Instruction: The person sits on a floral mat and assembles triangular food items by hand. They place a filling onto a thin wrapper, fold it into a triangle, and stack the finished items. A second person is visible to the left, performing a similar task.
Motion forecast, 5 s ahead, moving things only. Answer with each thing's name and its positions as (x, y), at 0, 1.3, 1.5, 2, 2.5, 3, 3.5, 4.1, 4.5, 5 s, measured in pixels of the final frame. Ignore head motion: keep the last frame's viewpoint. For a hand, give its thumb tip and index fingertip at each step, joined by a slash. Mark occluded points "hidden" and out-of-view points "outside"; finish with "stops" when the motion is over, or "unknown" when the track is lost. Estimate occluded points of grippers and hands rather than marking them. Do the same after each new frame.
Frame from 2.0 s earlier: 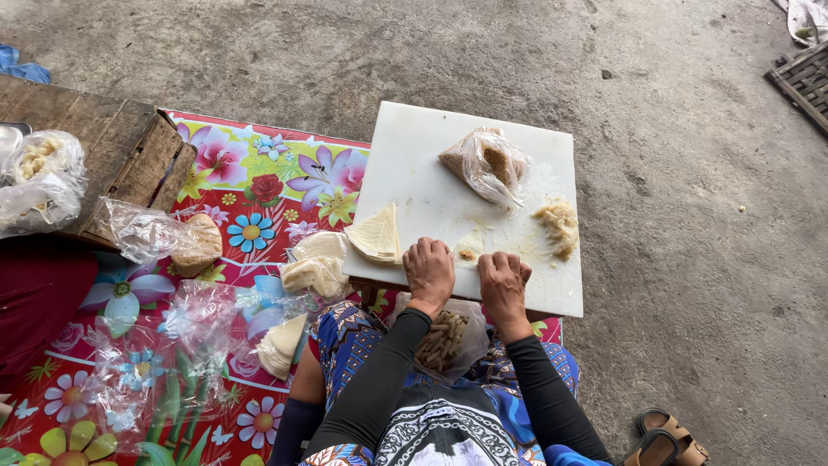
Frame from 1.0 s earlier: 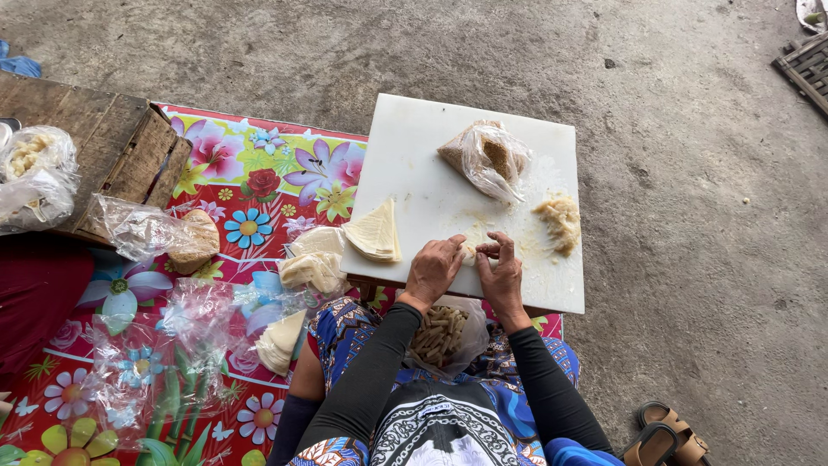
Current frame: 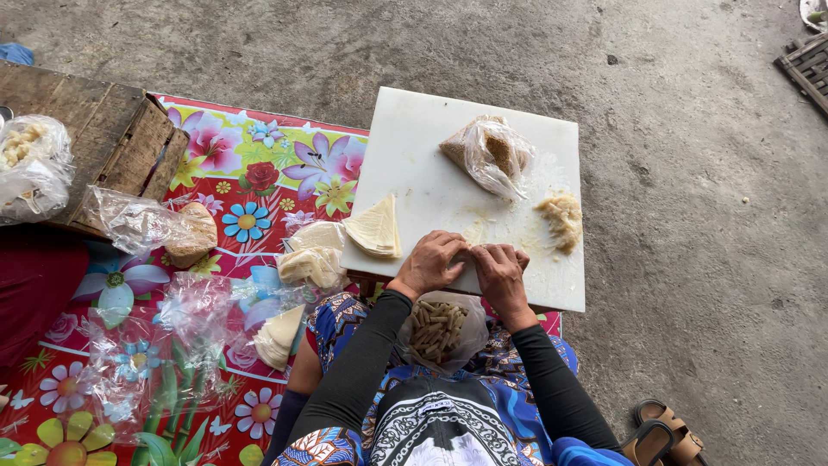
thin triangular pastry wrapper: (471, 242) (471, 239) (469, 237) (470, 240) (472, 238) (471, 232) (474, 231) (475, 223) (479, 212) (483, 220)
left hand: (460, 265)/(463, 248) (464, 237)/(464, 228) (466, 236)/(464, 229) (465, 240)/(462, 236) (463, 240)/(465, 234) (465, 236)/(465, 230) (469, 235)/(467, 226) (470, 218)/(464, 211) (476, 203)/(468, 186) (460, 206)/(454, 187)
right hand: (474, 258)/(472, 248) (478, 242)/(482, 230) (479, 246)/(473, 239) (473, 248)/(474, 238) (474, 247)/(475, 235) (479, 237)/(475, 227) (482, 237)/(477, 231) (486, 243)/(483, 219) (498, 232)/(490, 199) (487, 227)/(491, 219)

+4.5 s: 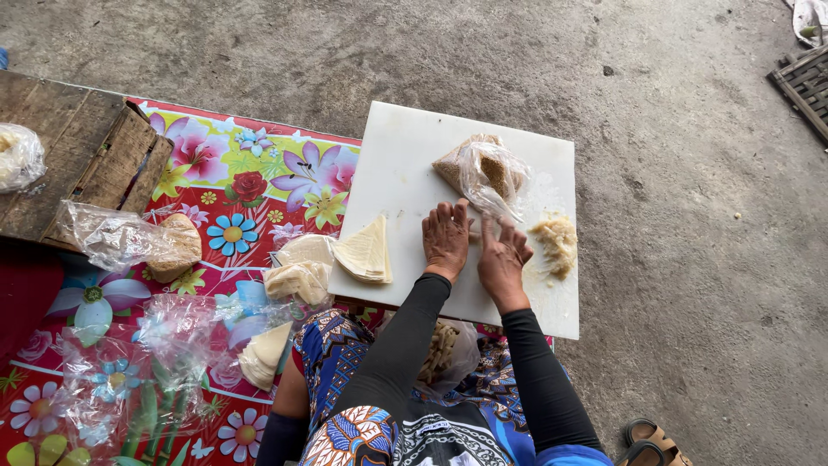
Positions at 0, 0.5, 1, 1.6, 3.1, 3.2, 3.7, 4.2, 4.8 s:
thin triangular pastry wrapper: (475, 229) (478, 238) (452, 333) hidden hidden hidden hidden hidden hidden
clear plastic bag of brown filling: (485, 173) (485, 173) (485, 173) (485, 173) (494, 190) (493, 191) (481, 182) stops
left hand: (471, 220)/(463, 203) (455, 226)/(449, 208) (443, 336)/(443, 326) (480, 220)/(454, 205) (467, 206)/(471, 178) (468, 212)/(478, 191) (457, 231)/(464, 212) (370, 252)/(356, 234) (428, 244)/(421, 234)
right hand: (493, 250)/(486, 216) (483, 246)/(487, 238) (461, 336)/(463, 318) (532, 196)/(555, 178) (524, 208)/(555, 174) (522, 213)/(545, 184) (532, 231)/(516, 212) (527, 311)/(524, 303) (517, 320)/(515, 312)

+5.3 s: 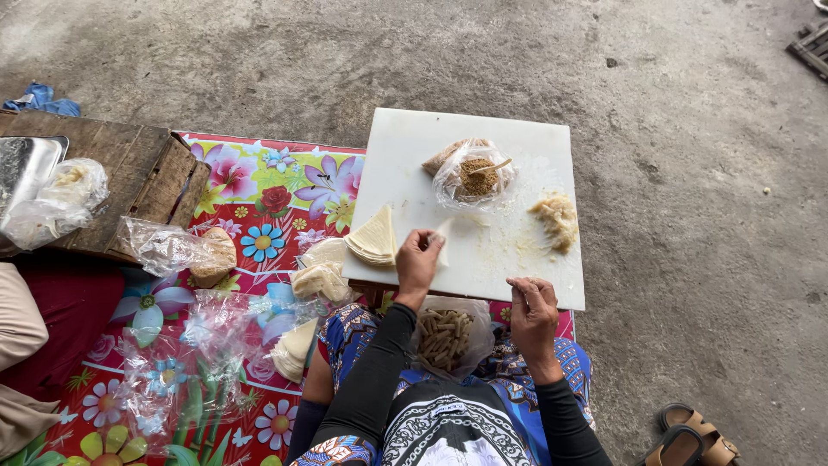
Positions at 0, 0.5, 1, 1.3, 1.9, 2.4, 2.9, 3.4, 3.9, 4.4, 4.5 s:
thin triangular pastry wrapper: (442, 242) (461, 252) (456, 264) stops
small white plastic spoon: (490, 167) (490, 167) (490, 167) (490, 167) (490, 167) (490, 167) (490, 167) (490, 167) (486, 177) (506, 180) (506, 182)
left hand: (442, 238)/(436, 236) (472, 273)/(467, 269) (444, 260)/(436, 254) (446, 262)/(437, 252) (443, 263)/(436, 255) (445, 263)/(438, 255) (446, 265)/(439, 256) (444, 265)/(439, 258) (448, 262)/(440, 258) stops
right hand: (514, 288)/(511, 279) (541, 282)/(539, 275) (545, 264)/(532, 242) (531, 266)/(522, 241) (532, 259)/(514, 242) (491, 255)/(469, 245) (497, 256)/(471, 243) (503, 246)/(489, 239) (498, 181)/(502, 168) (526, 185)/(527, 183) (529, 185)/(530, 184)

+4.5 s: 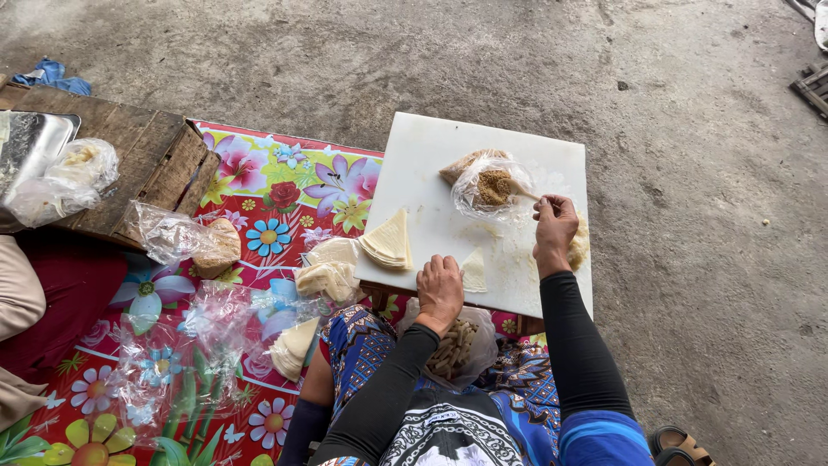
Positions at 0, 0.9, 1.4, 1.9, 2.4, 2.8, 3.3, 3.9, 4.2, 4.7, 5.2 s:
small white plastic spoon: (521, 192) (479, 275) (492, 262) (496, 187) (490, 191) stops
right hand: (543, 196)/(543, 195) (502, 284)/(503, 281) (523, 268)/(524, 265) (513, 197)/(515, 193) (487, 292)/(490, 280) (479, 282)/(481, 279) (476, 277)/(477, 265) (468, 278)/(471, 270) (473, 286)/(469, 273) (470, 274)/(469, 268) (472, 266)/(474, 262)

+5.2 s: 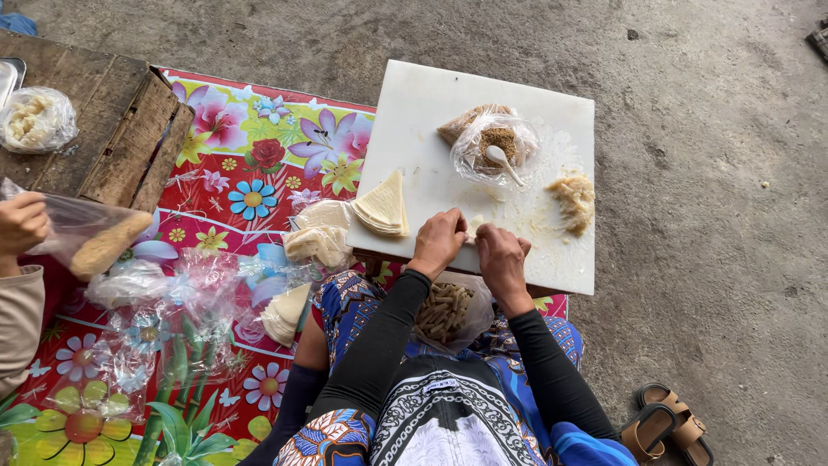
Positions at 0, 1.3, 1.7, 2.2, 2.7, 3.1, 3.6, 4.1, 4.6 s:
thin triangular pastry wrapper: (474, 230) (470, 230) (471, 226) (471, 212) (484, 215) (463, 256) (458, 267) hidden hidden
left hand: (465, 233)/(459, 228) (463, 229)/(459, 225) (463, 224)/(460, 221) (454, 219)/(455, 204) (455, 221)/(456, 207) (449, 252)/(445, 235) (453, 268)/(455, 258) (365, 202)/(353, 190) (400, 220)/(390, 210)
right hand: (476, 238)/(478, 234) (473, 235)/(474, 231) (484, 246)/(475, 226) (498, 229)/(485, 194) (489, 220)/(489, 211) (478, 258)/(472, 252) (464, 276)/(463, 268) (450, 297)/(451, 276) (456, 300)/(453, 286)

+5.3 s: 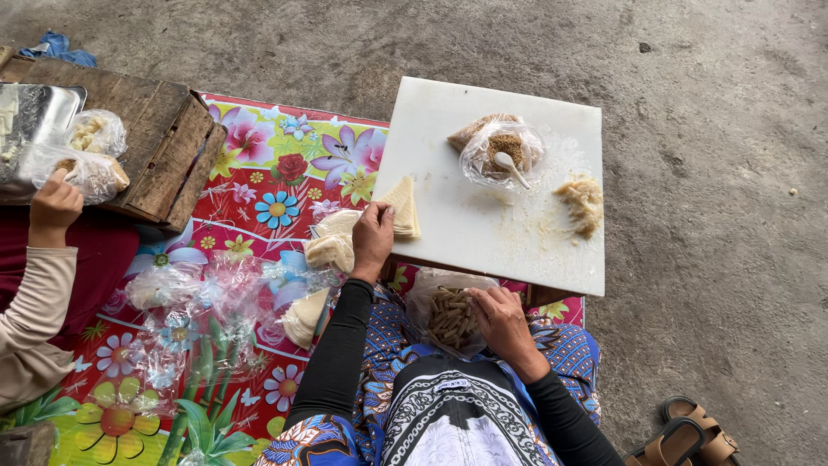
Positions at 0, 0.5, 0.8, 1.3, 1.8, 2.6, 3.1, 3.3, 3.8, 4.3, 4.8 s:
thin triangular pastry wrapper: (399, 202) (361, 195) (426, 177) (479, 236) (487, 238) (470, 222) (472, 229) (457, 216) (481, 220) (485, 236) (485, 236)
left hand: (392, 208)/(389, 209) (343, 190)/(345, 192) (429, 200)/(429, 194) (473, 236)/(464, 225) (471, 232)/(454, 219) (462, 225)/(453, 213) (463, 223)/(454, 217) (453, 208)/(445, 200) (499, 239)/(492, 231) (470, 233)/(461, 228) (473, 235)/(462, 232)
right hand: (471, 305)/(469, 291) (490, 294)/(488, 281) (535, 277)/(532, 267) (543, 263)/(542, 254) (546, 252)/(546, 245) (543, 255)/(542, 248) (552, 238)/(551, 226) (562, 238)/(558, 215) (573, 250)/(559, 230) (574, 249)/(567, 228) (517, 235)/(501, 221)

